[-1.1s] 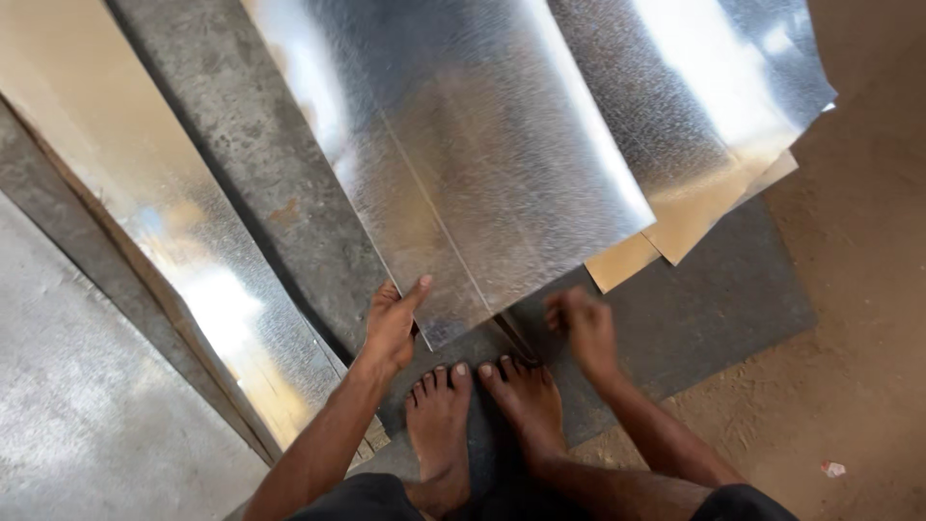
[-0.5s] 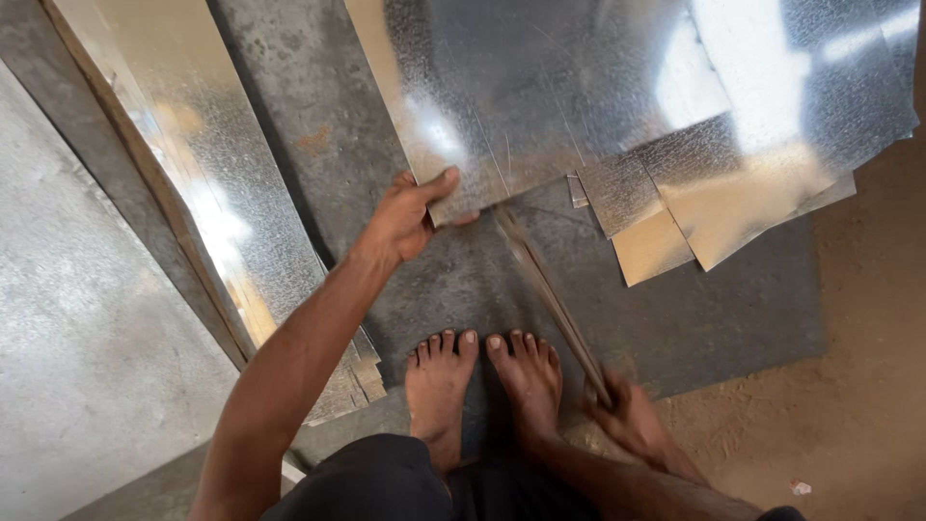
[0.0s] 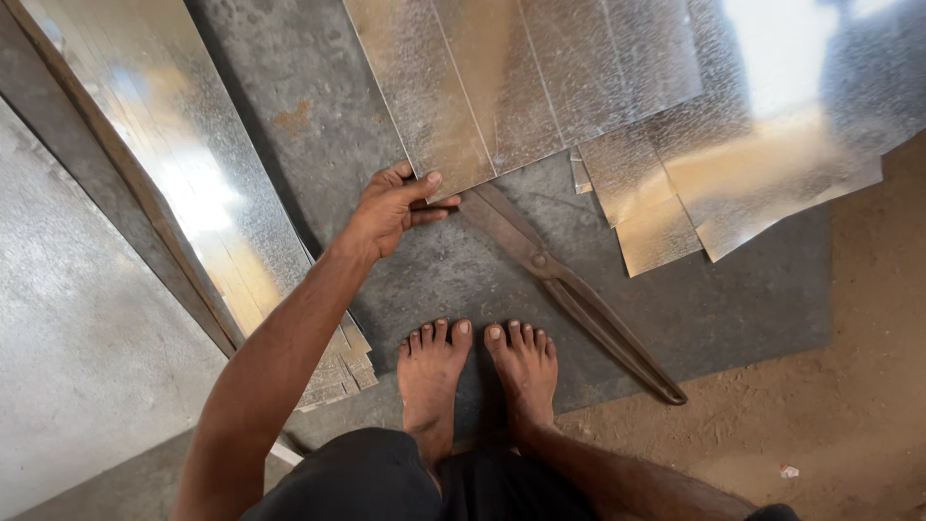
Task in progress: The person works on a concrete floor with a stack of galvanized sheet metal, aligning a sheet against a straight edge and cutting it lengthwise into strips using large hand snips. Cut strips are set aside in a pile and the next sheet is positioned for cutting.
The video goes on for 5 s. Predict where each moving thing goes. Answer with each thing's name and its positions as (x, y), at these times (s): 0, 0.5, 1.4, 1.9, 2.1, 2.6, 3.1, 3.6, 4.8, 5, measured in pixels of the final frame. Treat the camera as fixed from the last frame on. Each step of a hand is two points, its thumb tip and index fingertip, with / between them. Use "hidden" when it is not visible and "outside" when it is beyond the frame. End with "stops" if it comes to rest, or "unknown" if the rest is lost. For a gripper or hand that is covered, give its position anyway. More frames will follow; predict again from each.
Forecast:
galvanized metal sheet with scribed lines: (524, 75) outside outside (484, 162) (484, 162) (484, 162) (484, 162) (484, 162) (484, 162) (375, 79)
large rusty hand snips: (550, 271) (550, 271) (550, 271) (551, 286) (554, 314) (554, 314) (554, 314) (554, 314) (548, 270) (552, 274)
left hand: (441, 172)/(445, 168) (435, 190)/(440, 187) (435, 190)/(436, 193) (445, 243)/(446, 236) (386, 289)/(387, 265) (450, 390)/(478, 359) (472, 411)/(508, 409) (502, 482)/(501, 482) (420, 232)/(407, 213) (450, 232)/(450, 222)
right hand: (500, 360)/(501, 333) (499, 365)/(502, 335) (492, 364)/(500, 338) (574, 369)/(591, 350) (688, 360)/(709, 340) outside/(274, 475) (474, 427)/(387, 311) (462, 474)/(358, 344) (591, 361)/(623, 315) (604, 376)/(633, 341)

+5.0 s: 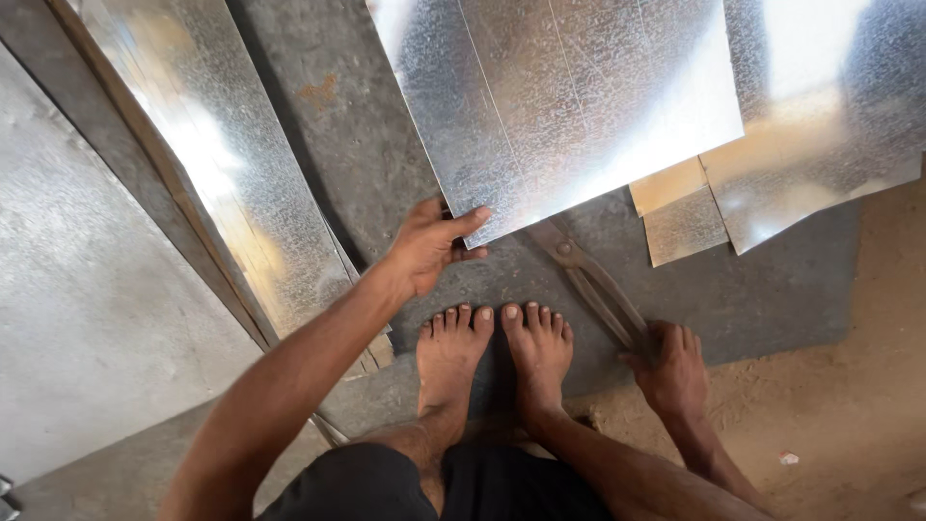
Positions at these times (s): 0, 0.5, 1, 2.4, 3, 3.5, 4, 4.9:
galvanized metal sheet with scribed lines: (557, 90) (556, 121) (622, 154) (709, 113) (669, 120) (663, 106) (658, 105) (583, 92)
large rusty hand snips: (574, 258) (585, 292) (566, 253) (557, 252) (560, 247) (569, 256) (557, 233) (532, 185)
left hand: (481, 215)/(478, 203) (496, 178)/(493, 165) (503, 184)/(482, 170) (498, 176)/(492, 165) (519, 233)/(514, 221) (506, 199)/(503, 189) (495, 199)/(495, 193) (508, 229)/(513, 222)
right hand: (621, 360)/(652, 327) (509, 357)/(529, 324) (598, 400)/(599, 362) (599, 386)/(603, 393) (600, 371)/(598, 360) (599, 357)/(601, 356) (599, 368)/(604, 359) (579, 324)/(580, 302)

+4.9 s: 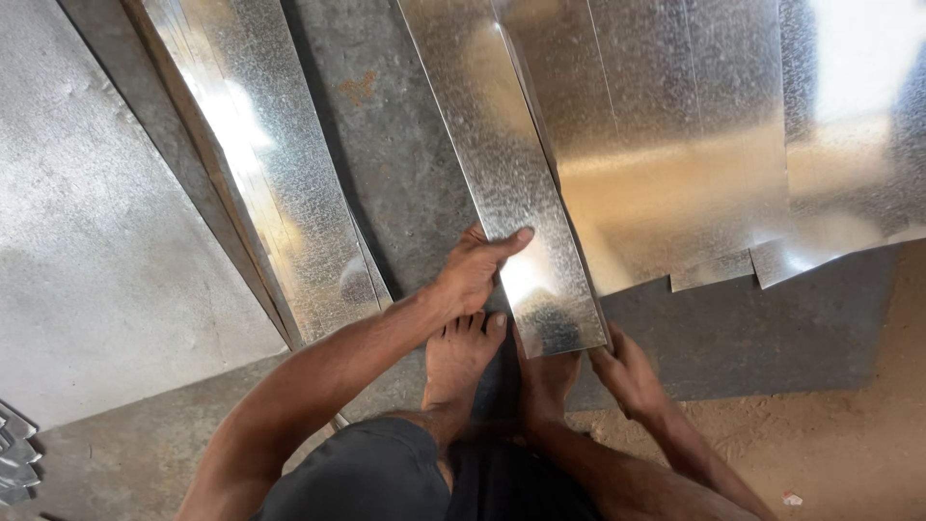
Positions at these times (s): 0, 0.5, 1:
galvanized metal sheet with scribed lines: (622, 145) (622, 136) (618, 111)
large rusty hand snips: (557, 195) (548, 171) (537, 119)
left hand: (528, 239)/(534, 232) (530, 252)/(539, 257) (526, 257)/(537, 249)
right hand: (589, 339)/(593, 318) (574, 295)/(580, 267) (557, 253)/(571, 206)

